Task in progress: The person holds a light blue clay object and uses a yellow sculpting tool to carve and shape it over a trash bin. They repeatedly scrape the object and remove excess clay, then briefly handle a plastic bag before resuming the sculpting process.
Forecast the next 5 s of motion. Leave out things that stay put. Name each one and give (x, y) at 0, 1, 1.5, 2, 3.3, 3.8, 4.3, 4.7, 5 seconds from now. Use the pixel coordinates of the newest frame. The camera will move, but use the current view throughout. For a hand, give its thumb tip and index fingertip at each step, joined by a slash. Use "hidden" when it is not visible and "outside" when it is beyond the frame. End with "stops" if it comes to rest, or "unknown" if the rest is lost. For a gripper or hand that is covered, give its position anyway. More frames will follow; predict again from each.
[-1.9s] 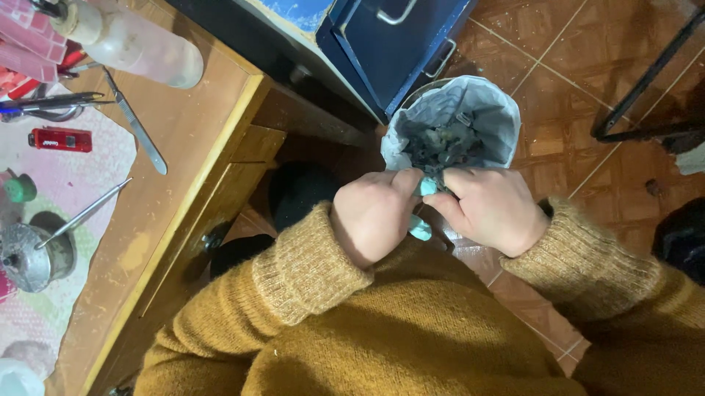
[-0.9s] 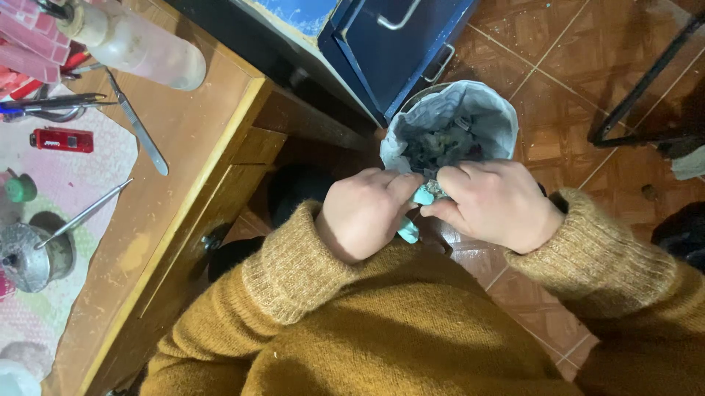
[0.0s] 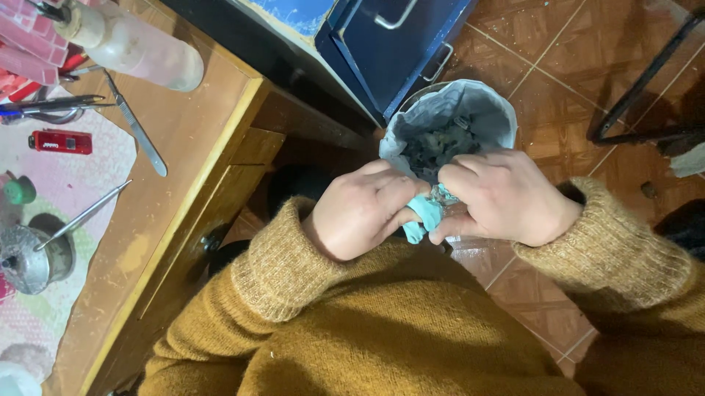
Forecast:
light blue horseshoe-shaped dental cast: (421, 216) (408, 211) (406, 207) (418, 220) (414, 215) (416, 210) (410, 222) (410, 218) (414, 208)
yellow-handled utility knife: (443, 194) (437, 185) (429, 183) (437, 178) (432, 175) (442, 168) (430, 174) (427, 178) (434, 177)
left hand: (422, 218)/(425, 192) (411, 205)/(416, 181) (404, 195)/(407, 177) (424, 209)/(424, 182) (422, 200)/(414, 174) (416, 195)/(410, 167) (418, 207)/(417, 178) (415, 204)/(414, 179) (408, 195)/(409, 170)
right hand: (431, 239)/(463, 189) (419, 222)/(455, 183) (420, 206)/(444, 192) (414, 209)/(451, 179) (413, 190)/(438, 182) (421, 185)/(438, 172) (413, 201)/(448, 175) (417, 197)/(440, 186) (420, 190)/(443, 183)

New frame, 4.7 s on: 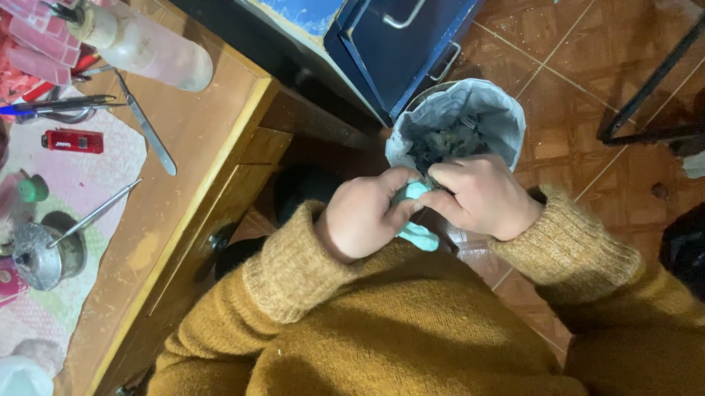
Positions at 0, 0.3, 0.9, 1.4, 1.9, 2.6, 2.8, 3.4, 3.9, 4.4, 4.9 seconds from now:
light blue horseshoe-shaped dental cast: (413, 220) (418, 210) (401, 183) (400, 179) (406, 192) (384, 200) (387, 205) (396, 209) (410, 205) (411, 196) (414, 195)
yellow-handled utility knife: (431, 180) (438, 179) (535, 166) (537, 158) (480, 187) (455, 181) (443, 186) (426, 182) (451, 171) (474, 162) (437, 187)
left hand: (418, 206)/(417, 181) (412, 197)/(413, 172) (390, 171)/(380, 159) (391, 176)/(382, 154) (395, 183)/(403, 158) (410, 253)/(405, 142) (414, 259)/(403, 148) (428, 266)/(407, 152) (435, 258)/(428, 148) (432, 237)/(442, 138) (424, 237)/(442, 133)
right hand: (421, 199)/(444, 188) (424, 192)/(447, 185) (486, 160)/(505, 144) (502, 164)/(486, 146) (458, 202)/(445, 177) (453, 194)/(432, 185) (436, 196)/(428, 183) (405, 197)/(408, 176) (420, 202)/(421, 186) (479, 173)/(475, 164) (429, 251)/(450, 171)

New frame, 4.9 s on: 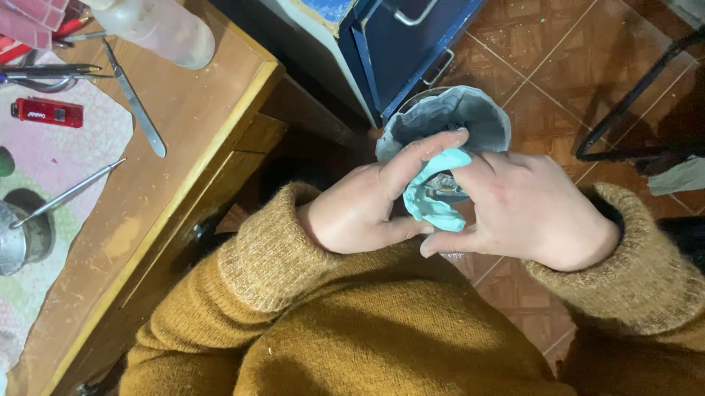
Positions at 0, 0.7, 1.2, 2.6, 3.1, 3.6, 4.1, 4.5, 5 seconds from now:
light blue horseshoe-shaped dental cast: (425, 192) (421, 193) (416, 192) (434, 159) (445, 197) (434, 197) (435, 201) (427, 187) (428, 200)
yellow-handled utility knife: (444, 186) (440, 191) (433, 193) (507, 138) (471, 190) (450, 190) (452, 190) (454, 191) (436, 201)
left hand: (431, 235)/(461, 131) (429, 237)/(457, 138) (424, 238)/(448, 142) (410, 169)/(463, 117) (447, 244)/(475, 142) (443, 245)/(471, 147) (440, 245)/(470, 156) (430, 228)/(462, 140) (429, 238)/(467, 154)
right hand: (432, 250)/(457, 171) (425, 249)/(455, 165) (423, 253)/(473, 190) (529, 154)/(537, 144) (492, 278)/(454, 193) (443, 256)/(447, 181) (438, 254)/(453, 199) (454, 266)/(475, 182) (432, 259)/(456, 189)

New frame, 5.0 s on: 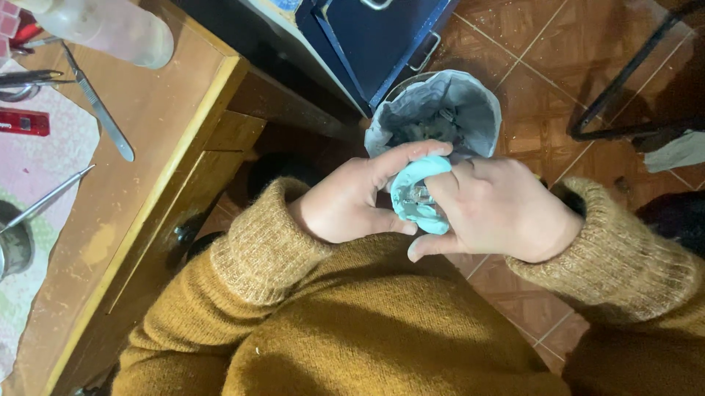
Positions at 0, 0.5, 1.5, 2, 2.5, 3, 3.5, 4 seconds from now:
light blue horseshoe-shaped dental cast: (411, 195) (414, 178) (416, 220) (409, 212) (399, 173) (418, 195) (413, 192) (417, 209)
yellow-handled utility knife: (421, 195) (435, 175) (433, 227) (424, 212) (469, 186) (472, 187) (461, 151) (447, 176)
left hand: (414, 234)/(448, 145) (407, 203)/(437, 130) (409, 258)/(458, 170) (406, 244)/(451, 161) (415, 204)/(395, 122) (417, 203)/(423, 148) (407, 194)/(427, 151) (412, 210)/(428, 175)
right hand: (419, 255)/(441, 182) (442, 233)/(452, 177) (441, 288)/(430, 221) (434, 266)/(434, 224) (429, 218)/(428, 176) (442, 176)/(434, 175) (464, 165)/(471, 159) (433, 248)/(435, 177)

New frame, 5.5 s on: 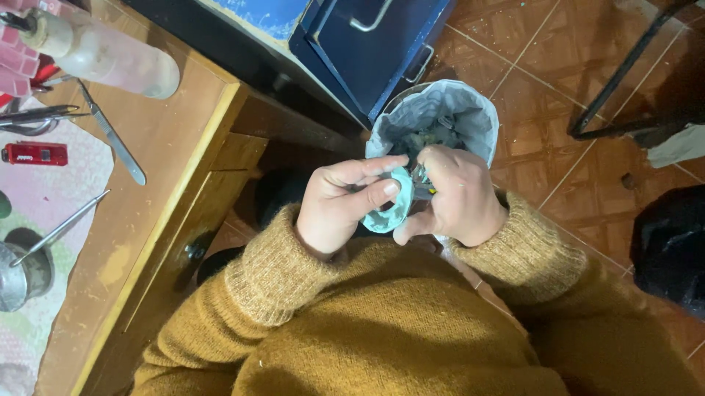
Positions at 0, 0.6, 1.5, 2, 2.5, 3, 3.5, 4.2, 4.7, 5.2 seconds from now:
light blue horseshoe-shaped dental cast: (391, 205) (382, 194) (386, 186) (385, 189) (380, 169) (392, 170) (386, 176) (381, 174) (379, 177) (374, 162)
yellow-handled utility knife: (422, 183) (411, 176) (410, 172) (406, 186) (442, 153) (461, 156) (467, 174) (416, 185) (412, 189) (435, 163)
left hand: (392, 189)/(401, 163) (380, 177)/(385, 151) (383, 181)/(380, 141) (380, 178)/(387, 150) (360, 184)/(356, 114) (368, 228)/(361, 108) (374, 238)/(356, 126) (382, 235)/(336, 135) (381, 235)/(340, 137) (362, 218)/(325, 117)
right hand: (394, 241)/(428, 175) (382, 223)/(418, 176) (393, 216)/(412, 168) (389, 220)/(392, 180) (438, 169)/(442, 148) (454, 166)/(473, 170) (455, 174)/(453, 162) (405, 204)/(417, 179) (403, 210)/(416, 187) (421, 183)/(447, 164)

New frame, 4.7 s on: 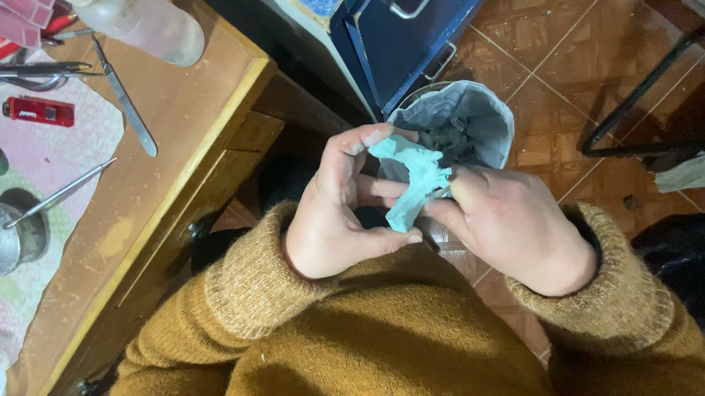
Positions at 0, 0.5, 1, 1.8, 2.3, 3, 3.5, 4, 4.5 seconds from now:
light blue horseshoe-shaped dental cast: (419, 177) (414, 160) (404, 175) (403, 196) (416, 223) (397, 187) (410, 210) (414, 214) (413, 209)
yellow-handled utility knife: (443, 190) (467, 166) (509, 164) (501, 160) (479, 194) (459, 216) (454, 207) (446, 204) (433, 202)
left hand: (412, 237)/(384, 131) (393, 217)/(369, 107) (397, 231)/(388, 111) (403, 251)/(410, 132) (402, 248)/(436, 179) (421, 221)/(397, 124) (416, 219)/(408, 173) (414, 220)/(414, 187) (402, 208)/(419, 192)
right hand: (431, 212)/(447, 189) (450, 185)/(479, 168) (486, 161)/(509, 162) (490, 167)/(496, 135) (455, 210)/(436, 182) (436, 219)/(437, 190) (455, 222)/(438, 204) (428, 250)/(439, 198) (414, 233)/(437, 212)

